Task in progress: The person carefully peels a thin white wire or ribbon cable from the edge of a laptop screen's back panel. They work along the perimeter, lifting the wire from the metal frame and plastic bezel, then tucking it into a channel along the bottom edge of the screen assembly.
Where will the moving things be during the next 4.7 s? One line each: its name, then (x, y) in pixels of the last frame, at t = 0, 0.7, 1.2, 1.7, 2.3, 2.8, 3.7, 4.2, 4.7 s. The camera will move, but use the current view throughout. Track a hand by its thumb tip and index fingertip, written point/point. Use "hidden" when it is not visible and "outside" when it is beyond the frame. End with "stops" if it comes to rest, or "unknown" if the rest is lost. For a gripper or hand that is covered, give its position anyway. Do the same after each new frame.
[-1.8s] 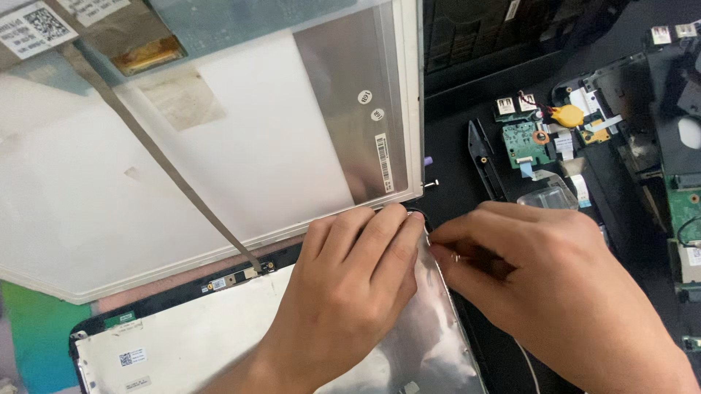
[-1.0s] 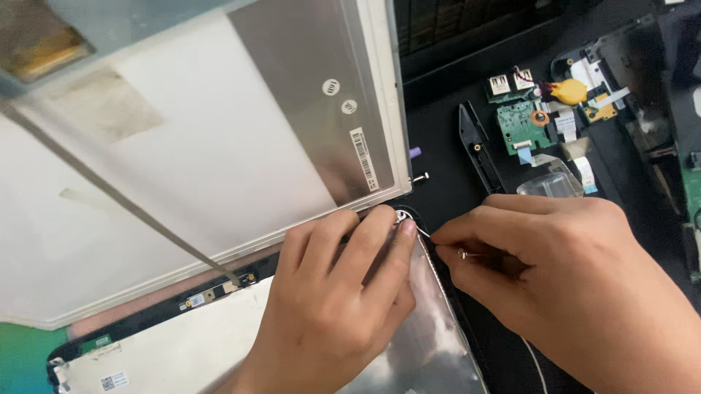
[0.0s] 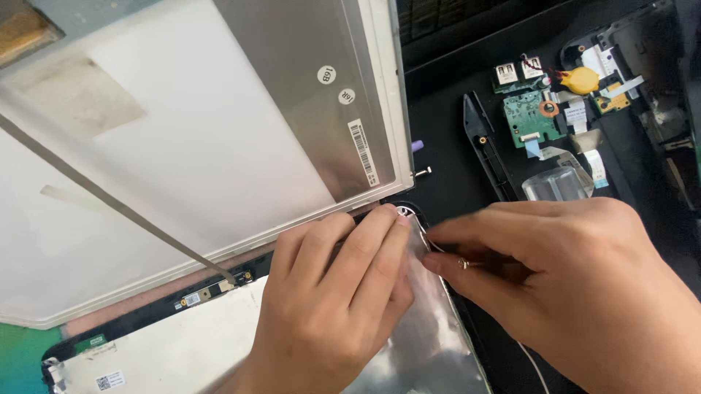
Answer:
thin white wire: (521, 348) (503, 330) (493, 324) (396, 207) (392, 206) (442, 275) (430, 245) (425, 238) (431, 253)
small metal screwdriver: (471, 264) (447, 226) (450, 204) (452, 219) (449, 213) (585, 154) (473, 287) (454, 294) (465, 290)
left hand: (398, 248)/(402, 219) (395, 249)/(390, 222) (380, 239)/(380, 227) (375, 253)/(375, 239) (366, 247)/(370, 243) (378, 256)/(394, 217) (404, 257)/(413, 221) (407, 260)/(416, 227) (408, 268)/(417, 226)
right hand: (433, 263)/(438, 239) (419, 214)/(424, 215) (421, 213)/(421, 219) (420, 211)/(427, 205) (421, 208)/(423, 205) (534, 157)/(481, 166) (446, 274)/(437, 252) (444, 280)/(431, 244) (449, 276)/(438, 245)

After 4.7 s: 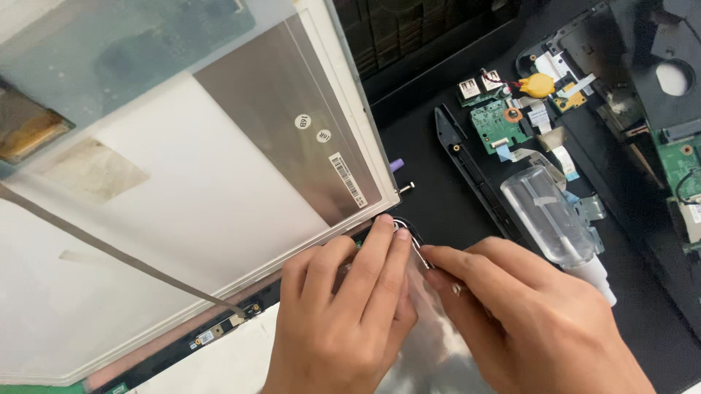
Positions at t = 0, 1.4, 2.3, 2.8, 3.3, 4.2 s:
thin white wire: (422, 257) (469, 317) (473, 312) (474, 314) (466, 313) (432, 276)
small metal screwdriver: (458, 288) (456, 193) (454, 198) (457, 199) (480, 262) (481, 346)
left hand: (401, 274)/(404, 234) (388, 266)/(403, 231) (389, 268)/(404, 233) (386, 266)/(400, 235) (391, 273)/(397, 238) (396, 277)/(395, 248)
right hand: (441, 277)/(427, 249) (433, 204)/(431, 195) (423, 208)/(422, 205) (430, 208)/(428, 206) (483, 269)/(449, 249) (469, 297)/(434, 280)

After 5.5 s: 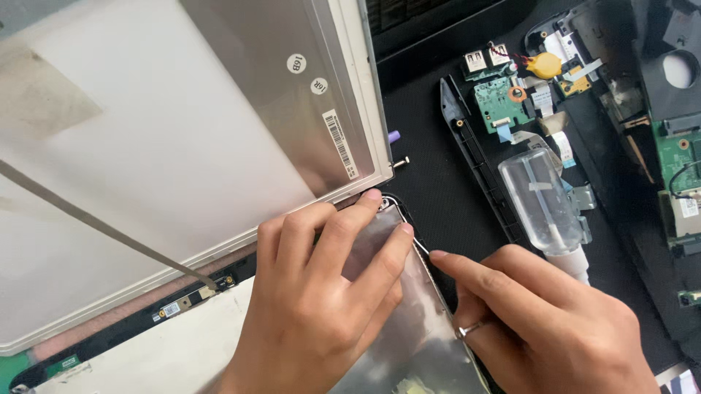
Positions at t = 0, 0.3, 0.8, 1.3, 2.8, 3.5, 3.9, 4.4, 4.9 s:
thin white wire: (424, 250) (427, 250) (421, 246) (432, 255) (440, 272) (437, 269) (465, 268) (441, 273) (442, 270)
small metal screwdriver: (472, 328) (467, 317) (469, 324) (468, 331) (494, 357) (492, 340) (489, 338) (481, 311) (491, 306)
left hand: (393, 259)/(404, 229) (399, 261)/(413, 236) (396, 258)/(399, 241) (401, 254)/(408, 235) (420, 257)/(408, 242) (422, 256)/(406, 241) (420, 256)/(404, 243) (418, 257)/(402, 242) (413, 255)/(392, 242)
right hand: (485, 288)/(435, 261) (472, 285)/(435, 252) (468, 293)/(431, 256) (466, 284)/(442, 258) (489, 295)/(457, 281) (494, 300)/(447, 276) (496, 298)/(430, 268) (466, 282)/(458, 254) (463, 275)/(476, 285)

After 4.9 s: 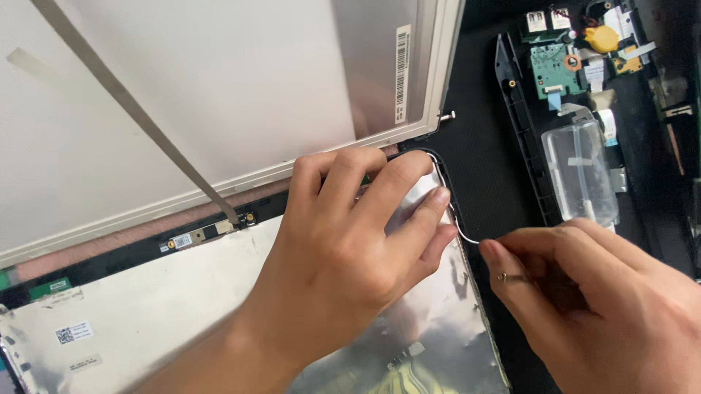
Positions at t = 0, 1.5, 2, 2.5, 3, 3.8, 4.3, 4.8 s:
thin white wire: (468, 239) (473, 241) (464, 250) (464, 246) (464, 252) (478, 269) (481, 288) (481, 298)
small metal screwdriver: (517, 278) (531, 277) (504, 310) (500, 329) (492, 336) (531, 379) (521, 369) outside
left hand: (452, 213)/(432, 198) (449, 211)/(432, 199) (454, 216)/(438, 198) (462, 213)/(464, 197) (475, 216)/(471, 201) (491, 246)/(467, 209) (486, 268)/(446, 219) (480, 268)/(438, 231)
right hand: (491, 244)/(502, 256) (491, 256)/(496, 262) (482, 278)/(470, 256) (514, 273)/(476, 251) (493, 297)/(482, 263) (497, 337)/(496, 304) (510, 350)/(495, 308) (517, 364)/(500, 324)

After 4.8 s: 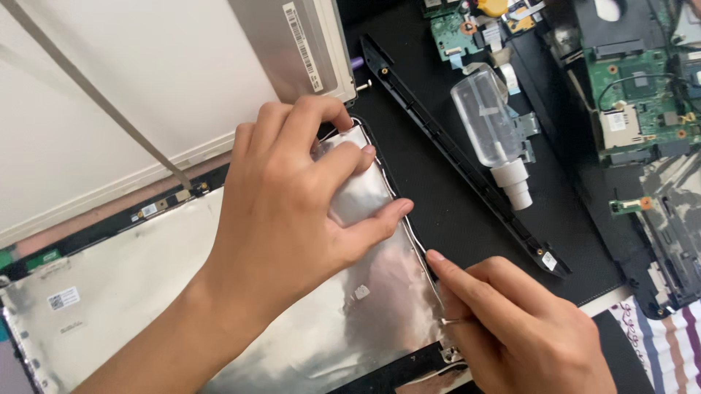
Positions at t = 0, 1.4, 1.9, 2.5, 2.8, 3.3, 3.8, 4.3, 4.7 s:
thin white wire: (415, 238) (421, 243) (426, 249) (412, 244) (404, 244) (401, 240) (408, 240) stops
small metal screwdriver: (456, 321) (466, 324) (623, 303) (509, 257) (483, 260) (473, 259) (486, 254) (492, 268) (495, 269)
left hand: (403, 206)/(359, 174) (413, 216)/(371, 166) (436, 261)/(370, 156) (440, 267)/(359, 155) (432, 261)/(355, 157) (425, 257)/(350, 160) (425, 250)/(350, 155) (424, 247)/(355, 152) (426, 244)/(356, 154)
right hand: (452, 293)/(430, 256) (479, 302)/(440, 257) (581, 280)/(486, 261) (458, 248)/(447, 251) (435, 238)/(432, 245) (422, 233)/(422, 235) (460, 235)/(446, 235) (449, 245)/(443, 242) (449, 255)/(442, 246)

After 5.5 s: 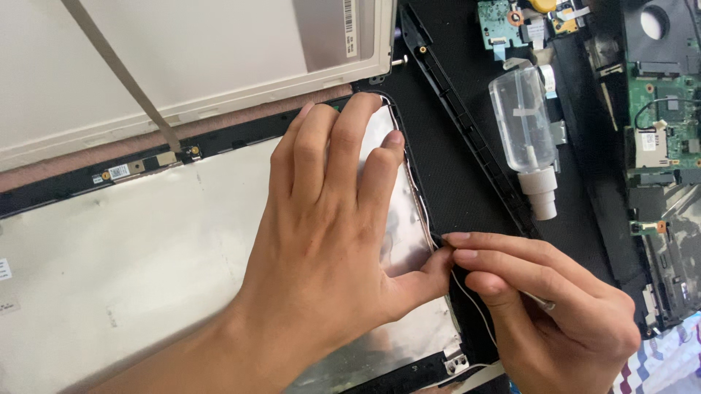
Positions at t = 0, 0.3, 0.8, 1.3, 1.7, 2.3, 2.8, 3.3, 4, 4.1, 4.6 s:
thin white wire: (434, 243) (436, 241) (435, 240) (434, 232) (431, 231) (432, 232) (433, 229) (449, 229) (437, 228) (438, 227) (443, 232)
small metal screwdriver: (531, 297) (536, 302) (530, 314) (524, 323) (518, 332) (519, 330) (506, 340) (542, 307) (475, 308) (474, 311) (481, 314)
left hand: (455, 252)/(391, 141) (451, 249)/(394, 140) (450, 261)/(393, 139) (452, 264)/(387, 138) (451, 265)/(388, 140) (453, 265)/(386, 138) (452, 270)/(391, 140) (459, 239)/(405, 140) (445, 231)/(416, 140) (444, 230)/(416, 140) (443, 223)/(414, 146)
right hand: (469, 269)/(462, 263) (472, 271)/(466, 260) (462, 281)/(454, 265) (460, 290)/(433, 265) (447, 284)/(430, 267) (452, 276)/(434, 269) (449, 298)/(426, 263) (528, 270)/(489, 239) (490, 289)/(455, 249) (495, 285)/(455, 249) (499, 288)/(461, 250)

